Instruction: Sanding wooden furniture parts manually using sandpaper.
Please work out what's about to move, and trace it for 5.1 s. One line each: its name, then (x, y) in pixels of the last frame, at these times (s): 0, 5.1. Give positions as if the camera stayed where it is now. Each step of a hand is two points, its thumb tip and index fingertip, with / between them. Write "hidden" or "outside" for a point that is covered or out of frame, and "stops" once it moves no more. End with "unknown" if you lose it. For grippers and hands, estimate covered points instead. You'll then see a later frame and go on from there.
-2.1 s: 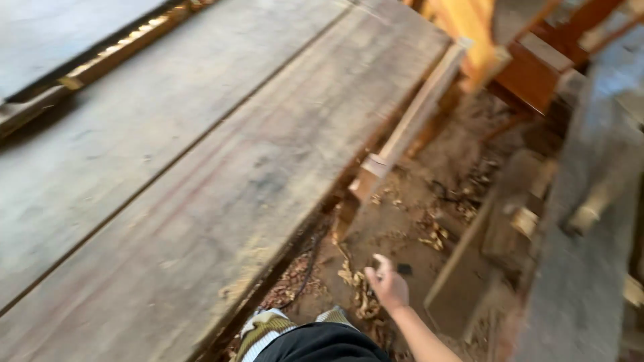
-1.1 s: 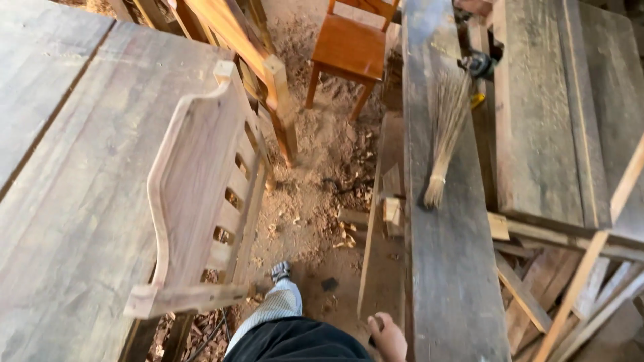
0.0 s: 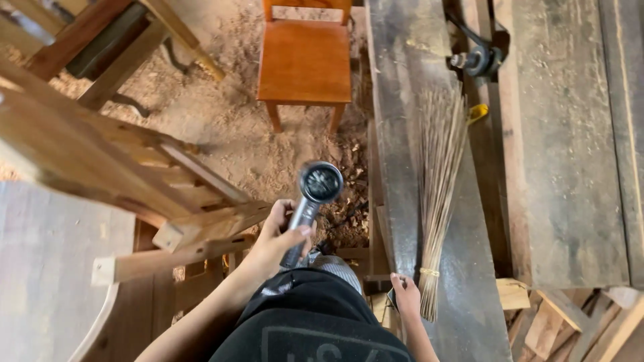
small grey handheld fan: (314, 199) (469, 205)
dark folded piece of sandpaper: (392, 298) (247, 214)
left hand: (310, 233)/(301, 211) (458, 196)/(462, 216)
right hand: (393, 277)/(396, 279) (256, 220)/(251, 222)

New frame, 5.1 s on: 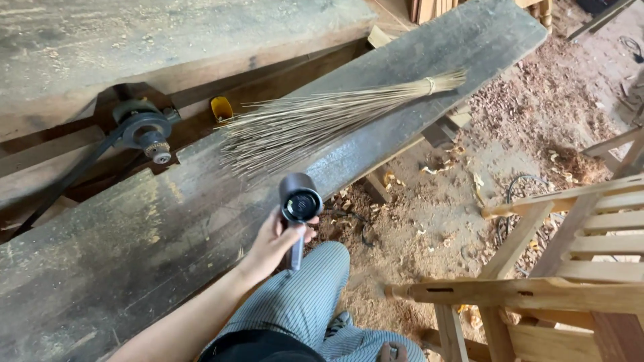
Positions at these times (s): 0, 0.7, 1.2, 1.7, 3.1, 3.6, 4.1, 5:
small grey handheld fan: (299, 209) (262, 190) (262, 192) (242, 193) (207, 173) (217, 183) (220, 183) (229, 199)
dark folded piece of sandpaper: (392, 352) (389, 348) (391, 348) (393, 345) (392, 342) (389, 340) (389, 342) outside
left hand: (307, 230)/(309, 205) (263, 199)/(263, 180) (263, 202)/(263, 182) (247, 206)/(243, 185) (219, 187)/(215, 178) (228, 198)/(225, 187) (231, 197)/(224, 181) (282, 280)/(283, 266)
right hand: (389, 339)/(394, 341) (383, 337)/(389, 339) (384, 339)/(392, 339) (386, 337)/(393, 339) (387, 336)/(391, 338) (382, 332)/(387, 335) (382, 334)/(387, 336) outside

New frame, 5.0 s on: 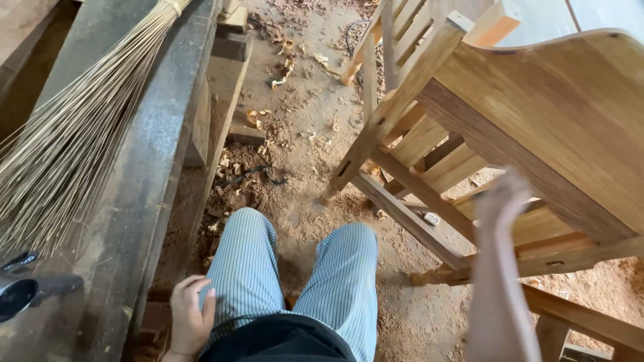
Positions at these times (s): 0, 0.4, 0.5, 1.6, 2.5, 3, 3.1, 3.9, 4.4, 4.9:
dark folded piece of sandpaper: (549, 186) outside outside hidden hidden hidden hidden hidden hidden hidden
left hand: (210, 290)/(202, 280) (263, 264)/(263, 258) (290, 252)/(291, 244) (534, 124)/(496, 92) (528, 127)/(490, 98) (525, 129)/(490, 96) (526, 127)/(494, 89) (523, 129)/(487, 98) (521, 126)/(489, 94) (511, 125)/(481, 93)

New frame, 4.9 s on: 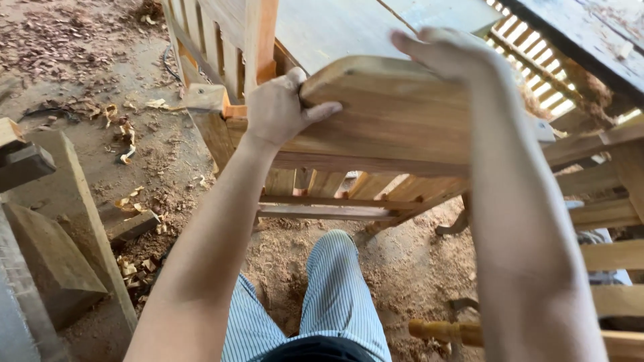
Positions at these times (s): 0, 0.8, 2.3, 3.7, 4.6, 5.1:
dark folded piece of sandpaper: hidden (493, 100) (484, 93) (460, 95) hidden hidden
left hand: (336, 112)/(296, 91) (328, 112)/(285, 92) (322, 108)/(280, 89) (290, 88)/(277, 94) (294, 89)/(282, 103) (285, 79)/(285, 100)
right hand: (393, 36)/(419, 59) (499, 44)/(454, 73) (521, 55)/(475, 54) (492, 66)/(468, 51) (434, 31)/(450, 20) (395, 31)/(411, 24)

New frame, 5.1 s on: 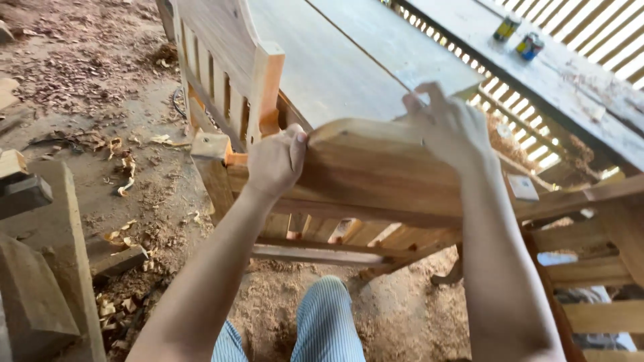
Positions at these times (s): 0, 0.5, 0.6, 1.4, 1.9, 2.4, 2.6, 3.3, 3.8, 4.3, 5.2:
dark folded piece of sandpaper: hidden hidden hidden hidden (492, 180) (393, 108) (388, 109) (365, 112) (346, 115) (375, 109) (400, 106)
left hand: (302, 130)/(300, 146) (305, 126)/(303, 140) (304, 125)/(303, 141) (303, 128)/(301, 142) (285, 134)/(284, 147) (309, 123)/(306, 137) (305, 123)/(302, 142) (314, 125)/(308, 145) (359, 137)/(339, 96) (366, 131)/(347, 111) (407, 111)/(390, 92)
right hand: (402, 94)/(416, 86) (413, 90)/(418, 91) (412, 92)/(419, 95) (312, 105)/(334, 88) (516, 141)/(508, 138) (311, 92)/(332, 85) (367, 87)/(379, 89) (393, 96)/(405, 91) (337, 52)/(316, 62) (390, 70)/(384, 98) (395, 72)/(400, 107)

